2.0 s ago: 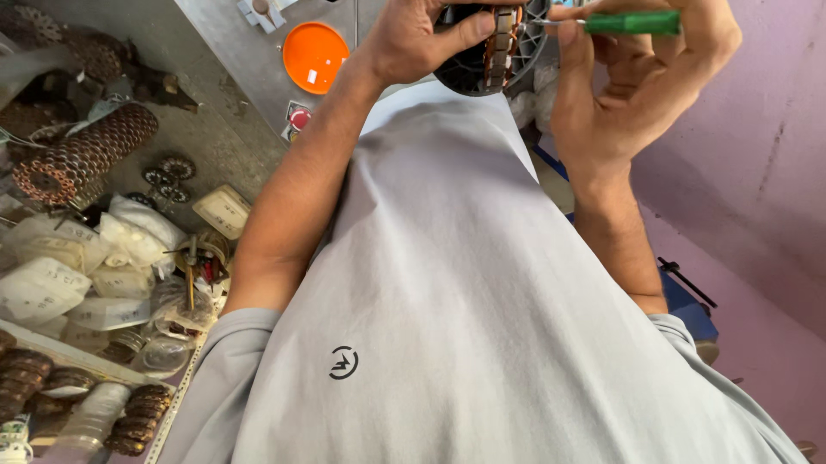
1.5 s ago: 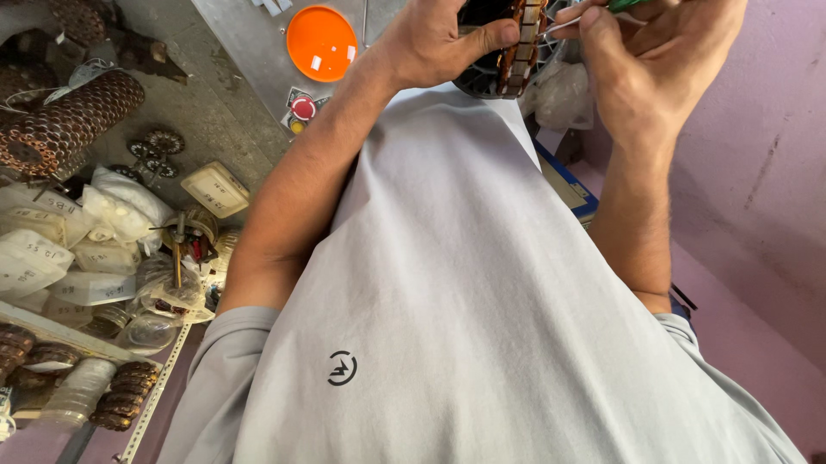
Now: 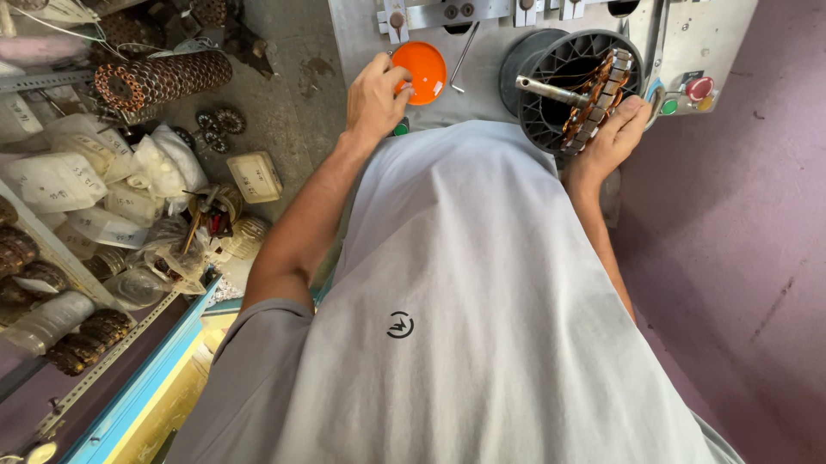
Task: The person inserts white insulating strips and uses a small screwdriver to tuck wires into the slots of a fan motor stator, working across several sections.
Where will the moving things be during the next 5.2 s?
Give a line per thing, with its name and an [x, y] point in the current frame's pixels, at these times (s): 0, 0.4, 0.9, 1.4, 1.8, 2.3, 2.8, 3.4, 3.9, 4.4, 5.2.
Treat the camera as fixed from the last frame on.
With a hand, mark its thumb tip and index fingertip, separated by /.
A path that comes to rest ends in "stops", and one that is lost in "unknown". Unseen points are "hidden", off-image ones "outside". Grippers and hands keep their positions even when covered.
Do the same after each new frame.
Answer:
copper-wound stator with shaft: [598, 101] [588, 106] [603, 79] stops
green-handled screwdriver: hidden hidden [606, 136] [564, 138] [553, 135] [576, 138] [579, 145] [585, 135] [555, 158] [551, 154] [578, 153]
white insulating strip: hidden hidden [481, 82] [514, 115] [512, 120] [530, 122] [531, 130] [535, 120] [511, 145] [509, 137] [534, 131]
left hand: [410, 90]/[406, 80] [403, 86]/[404, 83] [476, 81]/[480, 67] [508, 112]/[504, 104] [444, 96]/[438, 92] outside outside [384, 30]/[362, 35] [402, 107]/[393, 89] [420, 90]/[407, 69] [526, 135]/[525, 124]
right hand: [635, 102]/[612, 114] [630, 105]/[610, 113] [562, 123]/[583, 111] [522, 113]/[532, 107] [529, 119]/[534, 117] [541, 123]/[550, 122] [529, 139]/[541, 128] [534, 130]/[548, 117] [511, 152]/[523, 142] [512, 144]/[521, 135] [537, 130]/[546, 128]

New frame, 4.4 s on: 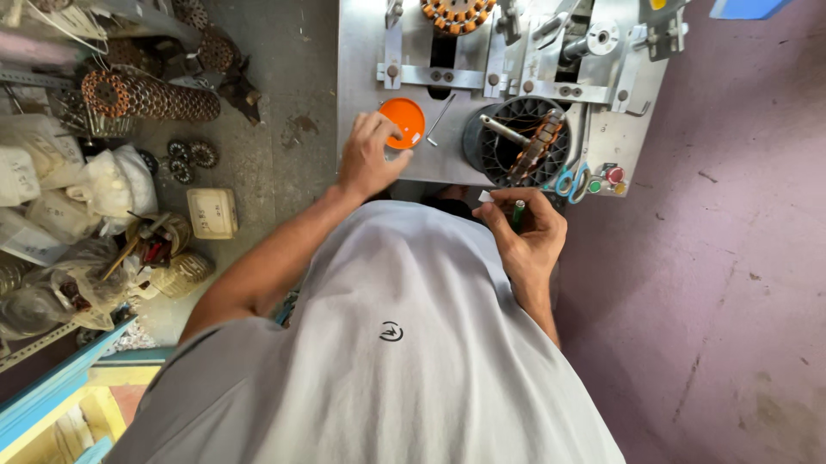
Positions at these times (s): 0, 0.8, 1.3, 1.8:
copper-wound stator with shaft: [538, 146] [538, 146] [542, 158] [560, 140]
green-handled screwdriver: [518, 214] [539, 212] [566, 206] [563, 200]
white insulating strip: [485, 197] [505, 193] [543, 174] [558, 162]
left hand: [412, 158]/[404, 141] [499, 196]/[499, 187] [521, 155]/[556, 129] [545, 160]/[567, 142]
right hand: [487, 203]/[494, 197] [507, 193]/[514, 191] [542, 178]/[552, 178] [553, 168]/[564, 169]

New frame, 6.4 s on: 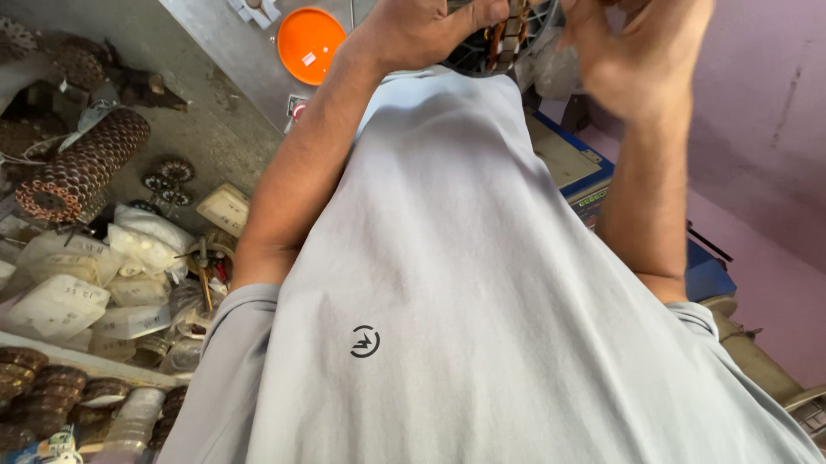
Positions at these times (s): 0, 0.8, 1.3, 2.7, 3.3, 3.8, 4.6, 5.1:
copper-wound stator with shaft: [508, 31] [486, 35] [486, 35] [486, 35] [486, 35] [486, 35] [496, 45] [496, 46]
green-handled screwdriver: hidden [562, 80] [552, 71] [552, 127] [532, 114] [553, 114] [557, 92] [549, 87]
white insulating strip: [308, 58] [306, 60] hidden [476, 95] [490, 100] [490, 95] [517, 46] [509, 37]
left hand: [505, 12]/[493, 9] [311, 61]/[302, 52] [323, 67]/[317, 49] [459, 87]/[458, 72] [480, 94]/[477, 83] [484, 94]/[480, 80] [489, 44]/outside [495, 30]/[488, 27]
right hand: outside [580, 22]/[556, 23] [542, 42]/[526, 42] [485, 93]/[496, 80] [502, 76]/[502, 76] [494, 84]/[508, 75] [521, 44]/[535, 47] [518, 39]/[526, 39]

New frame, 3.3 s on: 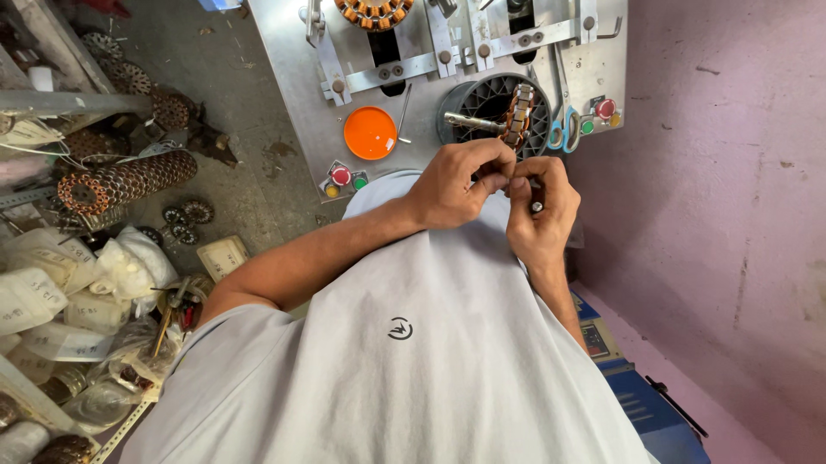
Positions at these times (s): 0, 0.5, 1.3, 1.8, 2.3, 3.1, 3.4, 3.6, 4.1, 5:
copper-wound stator with shaft: [518, 119] [518, 119] [520, 148] [517, 157] [510, 152] [516, 162] [511, 158] [510, 159] [509, 156] [515, 155]
green-handled screwdriver: [537, 204] [551, 207] [556, 195] [551, 191] [574, 155] [578, 156] [572, 156] [575, 161] [578, 159] [562, 165]
white insulating strip: [511, 179] [513, 175] [533, 154] [529, 148] [524, 155] [528, 167] [527, 169] [526, 170] [526, 166] hidden
left hand: [503, 179]/[503, 171] [507, 178]/[506, 167] [512, 156]/[540, 132] [516, 152]/[511, 151] [518, 150]/[527, 140] [518, 179]/[546, 144] [512, 181]/[537, 147] [509, 179]/[538, 149] [514, 173]/[539, 141] [509, 166]/[526, 134]
right hand: [519, 173]/[520, 172] [513, 178]/[524, 173] [534, 160]/[544, 162] [533, 157]/[539, 155] [529, 162]/[537, 155] [529, 169]/[541, 158] [530, 171]/[542, 162] [528, 170]/[541, 162] [527, 163]/[541, 160] [531, 160]/[538, 155]

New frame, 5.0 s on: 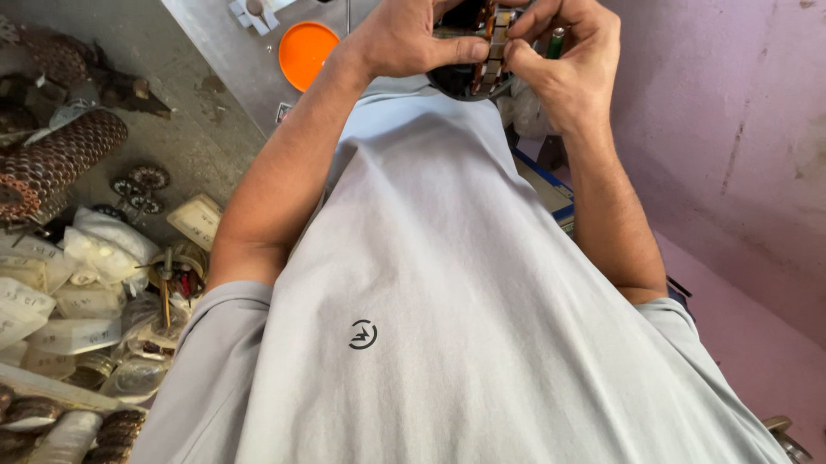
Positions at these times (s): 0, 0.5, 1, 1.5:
green-handled screwdriver: [555, 45] [575, 15] [577, 25] [579, 53]
left hand: [487, 60]/[504, 8] [493, 59]/outside [501, 76]/[538, 5] [492, 53]/[522, 6]
right hand: [515, 45]/[523, 36] [511, 31]/[529, 32] [518, 42]/[537, 35] [554, 51]/[588, 9]

